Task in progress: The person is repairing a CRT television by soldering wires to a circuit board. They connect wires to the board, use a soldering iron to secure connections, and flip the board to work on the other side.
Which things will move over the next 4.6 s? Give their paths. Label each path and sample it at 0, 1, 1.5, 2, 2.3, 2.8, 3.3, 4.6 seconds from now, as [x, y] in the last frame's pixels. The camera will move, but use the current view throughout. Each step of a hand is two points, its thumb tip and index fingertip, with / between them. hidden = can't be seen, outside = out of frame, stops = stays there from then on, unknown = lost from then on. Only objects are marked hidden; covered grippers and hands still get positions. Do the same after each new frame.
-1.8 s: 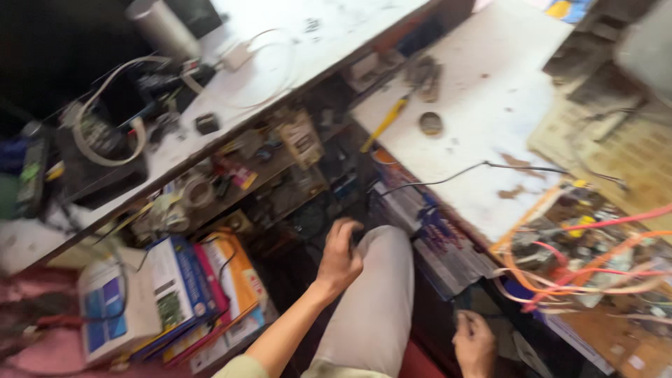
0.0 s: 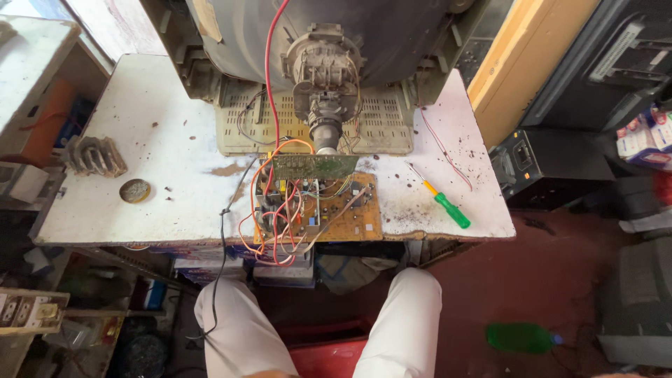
yellow soldering iron: hidden [573, 314] [573, 309] [564, 307] [559, 306] [516, 241] [385, 138] [438, 211]
left hand: outside/[271, 366] [322, 263]/[315, 230] [331, 235]/[332, 225] [305, 224]/[306, 212] [330, 236]/[332, 230] [345, 229]/[332, 208] [346, 264]/[356, 236] [389, 255]/[389, 240]
right hand: outside [595, 310]/[580, 340] [589, 305]/[585, 334] unknown

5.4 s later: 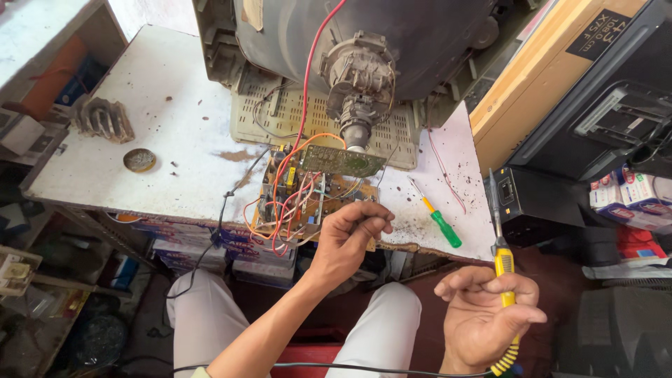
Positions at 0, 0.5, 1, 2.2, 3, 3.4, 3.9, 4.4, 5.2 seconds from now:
yellow soldering iron: [503, 258] [471, 227] [460, 244] [450, 281] [450, 281] [448, 279] [463, 277] [451, 233] [445, 231]
left hand: [381, 221]/[389, 218] [408, 239]/[415, 233] [404, 242]/[406, 235] [394, 223]/[393, 224] [395, 224]/[393, 225] [394, 222]/[390, 222] [398, 218]/[394, 222] [409, 238]/[409, 233] [402, 237]/[404, 233]
right hand: [545, 316]/[493, 286] [427, 242]/[453, 252] [420, 247]/[437, 256] [458, 286]/[458, 278] [457, 288]/[461, 278] [455, 286]/[459, 277] [477, 282]/[471, 274] [421, 244]/[434, 236] [417, 241]/[435, 237]

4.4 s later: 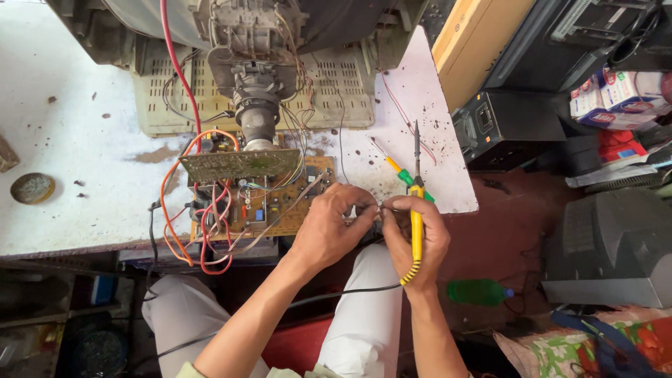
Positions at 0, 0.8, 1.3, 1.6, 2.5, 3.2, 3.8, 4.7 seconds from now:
yellow soldering iron: [417, 196] [410, 195] [450, 217] [443, 269] [433, 262] [437, 266] [413, 200] [411, 179]
left hand: [371, 212]/[370, 205] [364, 210]/[366, 205] [360, 200]/[358, 196] [359, 198]/[357, 195] [359, 203]/[358, 199] [359, 202]/[358, 200] [367, 214]/[369, 210] [366, 213]/[375, 199]
right hand: [387, 214]/[399, 203] [381, 212]/[399, 204] [453, 246]/[450, 208] [459, 273]/[451, 256] [446, 267]/[439, 253] [452, 268]/[445, 252] [381, 218]/[393, 209] [383, 207]/[389, 194]

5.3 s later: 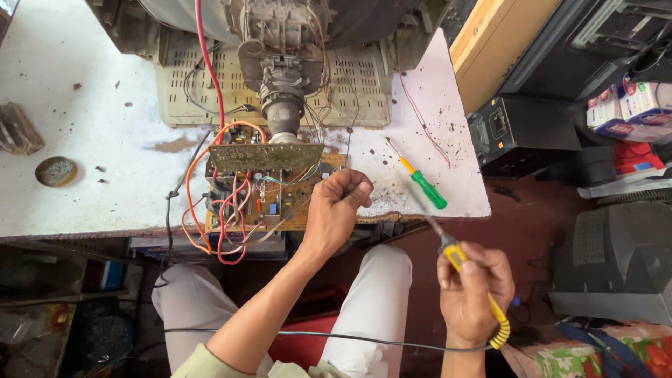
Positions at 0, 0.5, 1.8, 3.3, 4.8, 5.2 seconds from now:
yellow soldering iron: [454, 254] [444, 258] [447, 261] [469, 206] [261, 312] outside
left hand: [368, 185]/[368, 190] [369, 187]/[370, 193] [374, 192]/[374, 199] [357, 194]/[365, 188] [320, 283]/[325, 229] outside
right hand: [471, 263]/[468, 247] [457, 263]/[454, 254] [465, 267]/[458, 260] [453, 172]/[454, 162] [243, 317]/[253, 287] outside

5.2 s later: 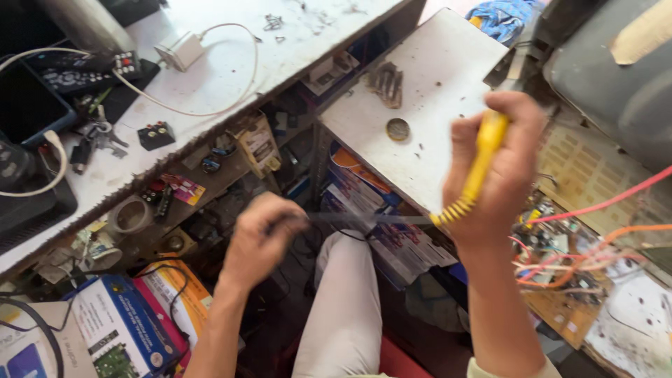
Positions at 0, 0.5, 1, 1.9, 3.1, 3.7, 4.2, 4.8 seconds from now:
yellow soldering iron: [494, 124] [361, 116] [363, 114] [363, 114] [363, 114] [363, 114] [363, 114] hidden
small metal piece: hidden hidden hidden hidden [361, 167] [488, 362] outside outside
left hand: [297, 228]/[299, 222] [283, 254]/[277, 235] [322, 218]/[325, 206] [347, 105]/[349, 102] [345, 168]/[353, 160] [478, 357]/[484, 351] [571, 332]/[597, 314] [604, 336]/[620, 340]
right hand: [456, 120]/[485, 107] [368, 125]/[367, 102] [386, 313]/[379, 312] [447, 343]/[446, 341] [384, 146]/[381, 140] [493, 377]/[496, 369] outside outside

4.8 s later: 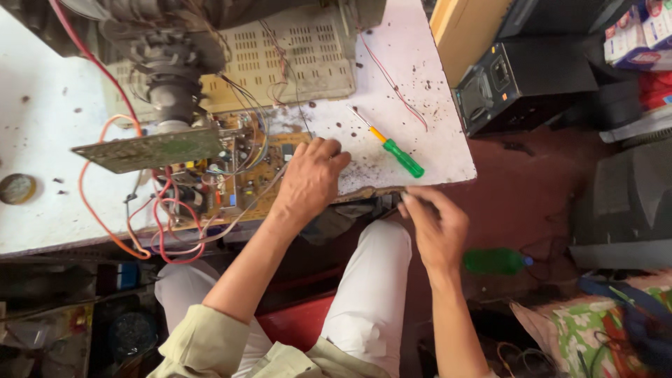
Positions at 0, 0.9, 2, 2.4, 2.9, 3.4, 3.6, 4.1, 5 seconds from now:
thin black wire: [298, 103] [304, 101] [308, 101] [306, 102] [302, 103] [298, 99] [311, 95] [310, 102] [306, 102]
small metal piece: [404, 190] [356, 140] [358, 139] [361, 136] [362, 137] [352, 145] stops
left hand: [334, 169]/[346, 160] [335, 166]/[339, 161] [336, 166]/[342, 161] [336, 167]/[341, 163] [338, 159]/[341, 154] [337, 152]/[337, 152] [340, 159]/[344, 155] [336, 169]/[337, 166] [335, 174]/[334, 172]
right hand: [408, 200]/[409, 190] [357, 143]/[361, 140] [361, 141]/[363, 138] [364, 140]/[366, 138] [368, 137]/[367, 136] [359, 142]/[361, 143] [356, 140]/[358, 143] [358, 145]/[359, 144] [356, 147]/[357, 145]

